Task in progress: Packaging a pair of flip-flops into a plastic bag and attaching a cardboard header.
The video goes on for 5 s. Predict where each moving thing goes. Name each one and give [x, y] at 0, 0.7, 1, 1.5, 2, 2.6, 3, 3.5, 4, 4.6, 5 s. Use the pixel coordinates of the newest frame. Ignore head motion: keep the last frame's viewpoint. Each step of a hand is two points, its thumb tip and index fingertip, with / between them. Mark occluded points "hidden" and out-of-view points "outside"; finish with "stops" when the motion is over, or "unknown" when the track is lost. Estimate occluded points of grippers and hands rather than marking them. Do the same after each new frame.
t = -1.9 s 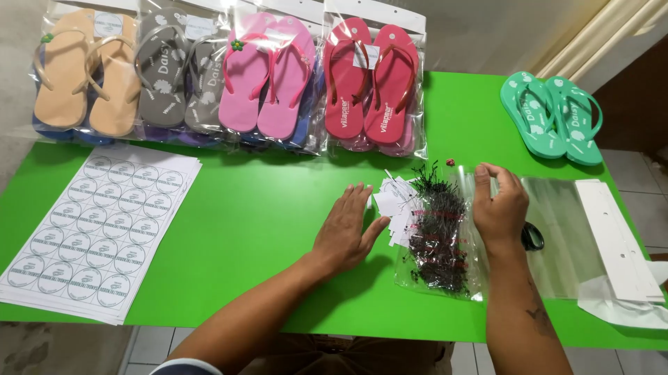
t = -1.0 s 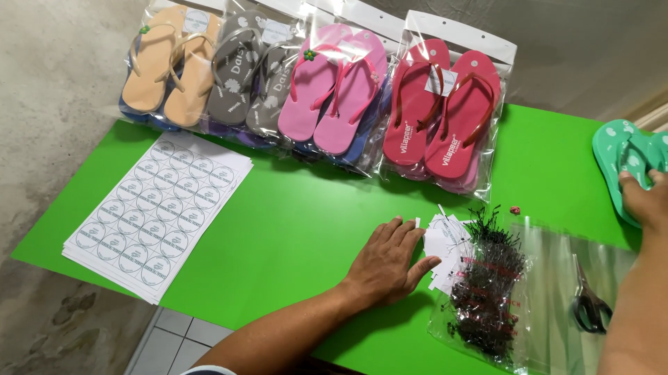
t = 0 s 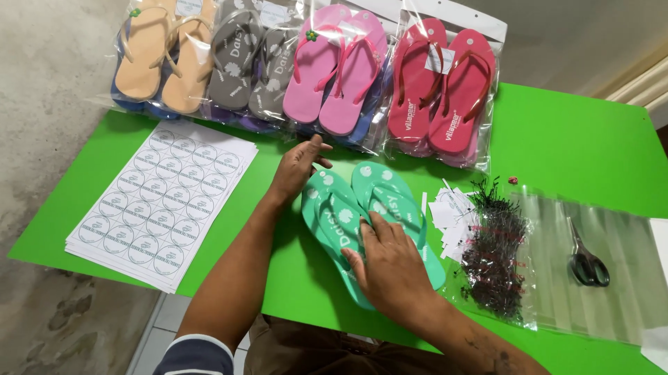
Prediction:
green Daisy flip-flop: [339, 234] [341, 240] [341, 228] [373, 245] [372, 230] [375, 230] [369, 210] [375, 217] [364, 236] [366, 240] [367, 265]
green Daisy flip-flop: [397, 219] [392, 226] [397, 243] stops
left hand: [319, 141]/[329, 154] [333, 171]/[328, 159] [337, 152]/[331, 142] [364, 173]/[363, 166] [374, 182]/[376, 186] [378, 182]/[375, 184] [352, 161]/[351, 168] [357, 166]/[350, 165] [373, 178]/[372, 179] [369, 193]/[371, 196] [372, 198]/[398, 212]
right hand: [346, 254]/[363, 222] [408, 215]/[416, 210] [402, 213]/[424, 185] [382, 227]/[392, 196] [407, 222]/[412, 204] [400, 218]/[405, 205] [398, 216]/[399, 211] [403, 216]/[403, 221] [399, 218]/[390, 221] [412, 224]/[392, 220] [409, 219]/[405, 195]

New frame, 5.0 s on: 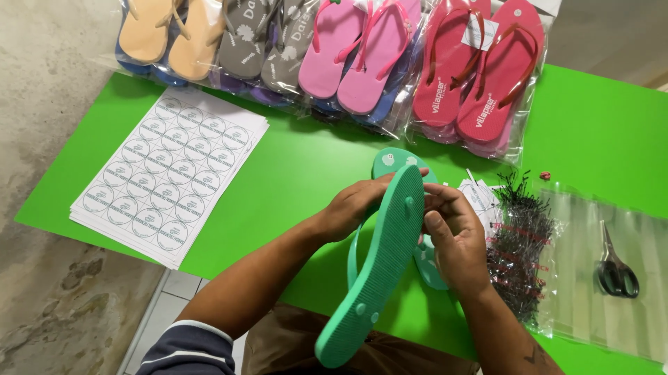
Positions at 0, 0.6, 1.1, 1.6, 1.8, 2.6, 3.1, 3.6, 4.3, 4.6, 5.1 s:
green Daisy flip-flop: [382, 262] [396, 267] [353, 212] [359, 213] [351, 213] [349, 206] [347, 199] [352, 201] stops
green Daisy flip-flop: [422, 234] [422, 234] [422, 234] [421, 213] [419, 205] [403, 210] stops
left hand: [393, 189]/[421, 207] [397, 199]/[405, 218] [334, 163]/[327, 184] [342, 178]/[338, 162] [343, 173]/[342, 157] [362, 221]/[346, 160] [378, 270]/[362, 217] [408, 258]/[391, 220] [543, 297]/[533, 236] [540, 295]/[526, 239] [530, 295]/[525, 238]
right hand: [432, 214]/[428, 186] [417, 214]/[413, 200] [472, 188]/[462, 183] [440, 198]/[444, 195] [436, 195]/[440, 192] [402, 237]/[431, 177] [392, 259]/[399, 200] [397, 255]/[403, 200] [560, 172]/[561, 166] [537, 171]/[534, 171] [502, 184]/[502, 187]

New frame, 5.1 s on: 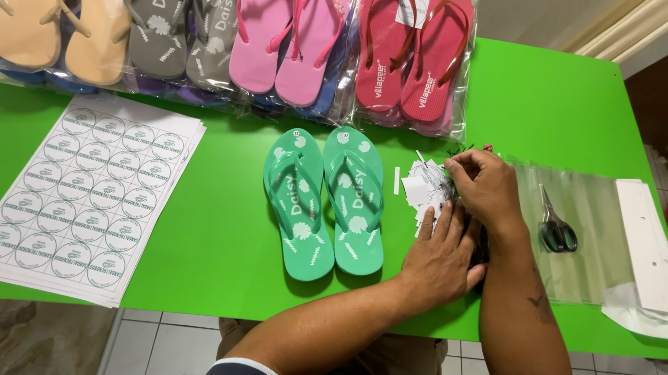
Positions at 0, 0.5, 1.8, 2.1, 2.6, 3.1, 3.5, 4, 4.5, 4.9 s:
thin black tag fastener string: hidden hidden [487, 146] [466, 158] [486, 149] [486, 153] [500, 155] [512, 151] [458, 168] [410, 172]
left hand: [486, 268]/[476, 214] [476, 267]/[476, 217] [494, 269]/[482, 218] [495, 269]/[495, 223] [493, 270]/[491, 226] [495, 275]/[499, 225] [492, 275]/[484, 217] [500, 255]/[504, 220] [429, 179]/[435, 165] [380, 177]/[383, 165]
right hand: [450, 163]/[451, 166] [423, 175]/[436, 170] [504, 140]/[510, 143] [471, 152]/[479, 147] [513, 136]/[523, 143] [505, 140]/[513, 145] [525, 134]/[536, 141] [546, 138]/[553, 145] [502, 161]/[505, 161] [459, 164]/[457, 159]

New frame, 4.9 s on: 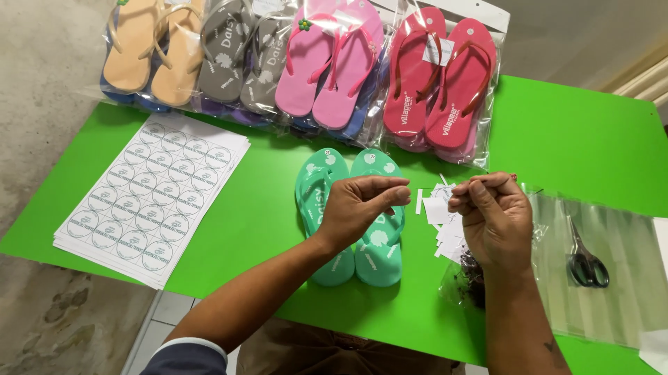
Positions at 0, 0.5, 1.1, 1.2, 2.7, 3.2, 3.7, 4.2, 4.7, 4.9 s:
green Daisy flip-flop: [322, 214] [322, 214] [322, 214] [322, 214] [330, 217] [329, 215] [328, 215] [340, 227] stops
thin black tag fastener string: [430, 189] [406, 186] [393, 195] [388, 199] [354, 211] [355, 210] [366, 211] [373, 213] [369, 210] [369, 209]
left hand: [402, 189]/[405, 180] [385, 211]/[386, 184] [376, 187]/[379, 185] [378, 195]/[379, 190] [334, 208]/[337, 202] [335, 210]/[335, 208] [346, 211]/[335, 212] [367, 216]/[364, 207] [366, 210]/[367, 195] [366, 209]/[366, 195]
right hand: [478, 184]/[476, 180] [448, 183]/[446, 180] [425, 200]/[427, 191] [401, 208]/[405, 199] [375, 208]/[375, 206] [374, 210]/[380, 209] [388, 212]/[398, 213] [381, 209]/[388, 206] [377, 209]/[393, 196] [375, 211]/[385, 206]

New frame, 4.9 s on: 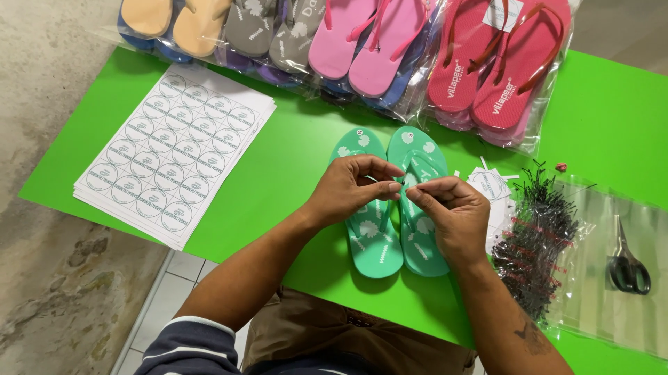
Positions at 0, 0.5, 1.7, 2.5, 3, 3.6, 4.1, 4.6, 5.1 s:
left hand: [400, 188]/[400, 172] [401, 187]/[401, 177] [402, 185]/[405, 179] [401, 186]/[404, 181] [401, 187]/[403, 185] stops
right hand: [409, 191]/[420, 186] [409, 189]/[416, 182] [406, 194]/[426, 175] [408, 191]/[431, 170] [413, 190]/[428, 180] [410, 187]/[412, 186] stops

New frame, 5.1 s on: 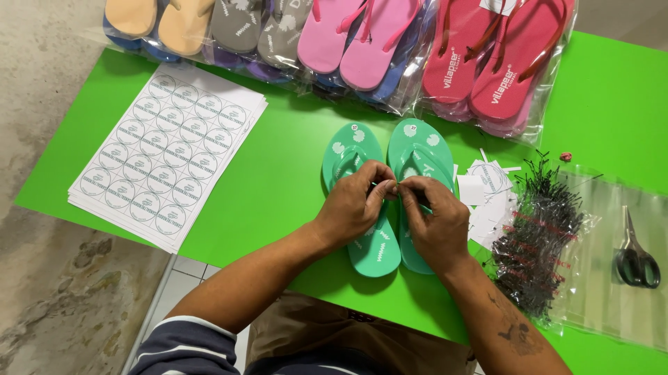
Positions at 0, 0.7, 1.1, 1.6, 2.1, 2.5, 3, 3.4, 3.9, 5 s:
green Daisy flip-flop: [363, 200] [363, 200] [363, 200] [362, 197] [350, 189] [344, 188] [350, 190] stops
green Daisy flip-flop: [422, 196] [422, 196] [422, 196] [423, 196] [408, 191] [399, 190] stops
clear bag of black tag fasteners: [539, 237] [539, 237] [539, 237] [539, 237] [539, 237] [539, 237] [539, 237] [539, 226] [508, 225] [533, 229]
clear plastic bag with white header: [624, 258] [624, 258] [624, 258] [624, 258] [624, 258] [624, 258] [624, 258] [624, 258] [624, 258] [608, 257]
left hand: [391, 179]/[393, 180] [391, 183]/[391, 185] [395, 184]/[399, 179] [353, 166]/[341, 142] [343, 149]/[344, 130] [336, 155]/[343, 124] [391, 164]/[400, 144] [612, 345]/[643, 306] [590, 297]/[560, 259] outside/[633, 252]
right hand: [403, 186]/[403, 185] [401, 188]/[398, 186] [405, 189]/[408, 185] [438, 183]/[454, 177] [429, 185]/[429, 184] [431, 183]/[445, 166] [630, 191]/[643, 188] [608, 223]/[637, 228] [604, 221]/[642, 223] outside

